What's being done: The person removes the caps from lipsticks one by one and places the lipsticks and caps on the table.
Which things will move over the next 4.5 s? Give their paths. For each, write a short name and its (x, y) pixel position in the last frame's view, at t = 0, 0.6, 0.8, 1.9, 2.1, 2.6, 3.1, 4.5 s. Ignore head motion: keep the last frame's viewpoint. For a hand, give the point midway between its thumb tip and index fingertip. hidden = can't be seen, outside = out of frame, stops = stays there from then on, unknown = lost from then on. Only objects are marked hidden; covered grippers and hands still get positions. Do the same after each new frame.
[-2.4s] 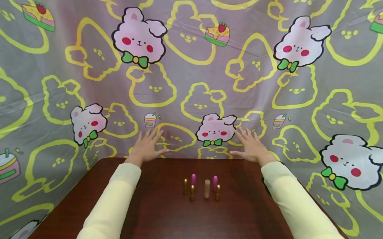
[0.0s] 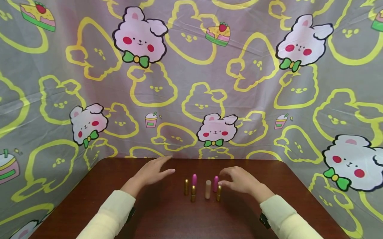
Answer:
gold lipstick: (218, 197) (218, 197) (219, 197) (219, 192) (219, 186) (214, 171) (210, 161) (202, 148)
gold lipstick cap: (219, 189) (219, 189) (219, 188) (221, 184) (222, 179) (222, 166) (220, 156) (213, 147)
left hand: (173, 164) (175, 170) (176, 172) (182, 170) (182, 168) (183, 163) (184, 157) (196, 150)
right hand: (220, 181) (218, 191) (217, 192) (218, 189) (219, 184) (218, 169) (217, 159) (210, 148)

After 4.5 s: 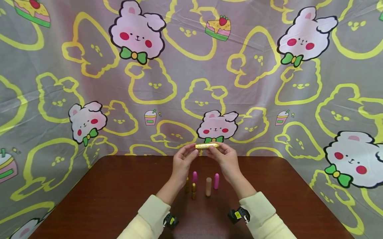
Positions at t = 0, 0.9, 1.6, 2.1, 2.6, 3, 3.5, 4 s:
gold lipstick: (202, 146) (198, 147) (198, 147) (197, 147) (189, 144) (186, 144) (182, 144) (178, 146)
gold lipstick cap: (213, 145) (210, 146) (210, 146) (211, 145) (219, 143) (221, 144) (226, 143) (233, 144)
left hand: (196, 148) (198, 147) (198, 147) (194, 146) (186, 145) (182, 144) (179, 145) (175, 146)
right hand: (210, 146) (206, 147) (207, 146) (209, 145) (216, 143) (217, 144) (222, 144) (230, 144)

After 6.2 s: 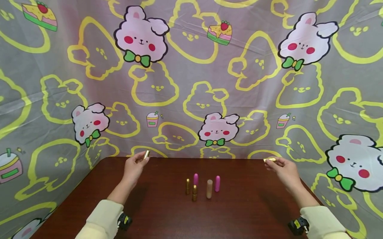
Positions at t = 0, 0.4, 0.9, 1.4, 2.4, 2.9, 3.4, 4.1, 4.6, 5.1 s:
gold lipstick: (145, 157) (137, 160) (128, 163) (122, 169) (115, 176) (113, 177) (113, 179) stops
gold lipstick cap: (269, 160) (276, 165) (282, 170) (285, 179) (290, 188) hidden hidden (288, 192) stops
left hand: (146, 155) (137, 157) (127, 161) (121, 169) (113, 175) (111, 177) (111, 179) stops
right hand: (267, 160) (273, 167) (279, 174) (283, 183) (289, 196) unknown

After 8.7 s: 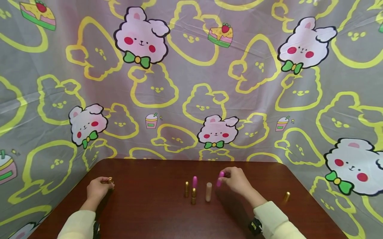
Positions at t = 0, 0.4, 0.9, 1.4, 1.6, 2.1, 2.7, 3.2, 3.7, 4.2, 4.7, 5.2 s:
pink lipstick: (220, 183) (221, 175) (217, 164) (216, 157) (215, 155) (213, 152) (209, 149) (206, 150) (203, 150) (202, 151) (200, 153) (190, 148)
pink lipstick cap: (222, 175) (224, 167) (225, 160) (226, 154) (226, 152) (224, 150) (221, 150) (218, 150) (215, 150) (214, 152) (212, 152) (224, 147)
left hand: (109, 184) (109, 183) (107, 182) (106, 174) (107, 169) (129, 157) (164, 153) (181, 152) (195, 151) (202, 152) (202, 153) (190, 149)
right hand: (219, 180) (222, 173) (222, 163) (223, 155) (223, 153) (221, 151) (218, 149) (215, 149) (212, 150) (211, 151) (209, 152) (222, 147)

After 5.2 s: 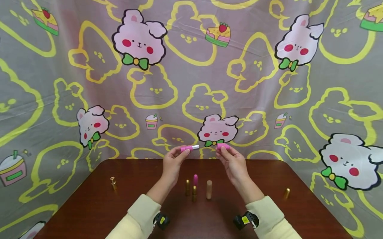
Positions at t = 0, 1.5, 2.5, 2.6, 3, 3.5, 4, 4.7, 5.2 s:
pink lipstick: (189, 148) (161, 157) (139, 161) (138, 161) (133, 165) (127, 167) (120, 170) (113, 176) (109, 180)
pink lipstick cap: (223, 146) (247, 159) (256, 171) (256, 171) (259, 174) (262, 177) (263, 176) (265, 179) (265, 180)
left hand: (189, 149) (160, 157) (139, 163) (138, 164) (135, 165) (128, 166) (121, 170) (113, 177) (110, 181)
right hand: (221, 146) (245, 160) (252, 172) (252, 173) (255, 178) (259, 181) (261, 181) (264, 183) (264, 184)

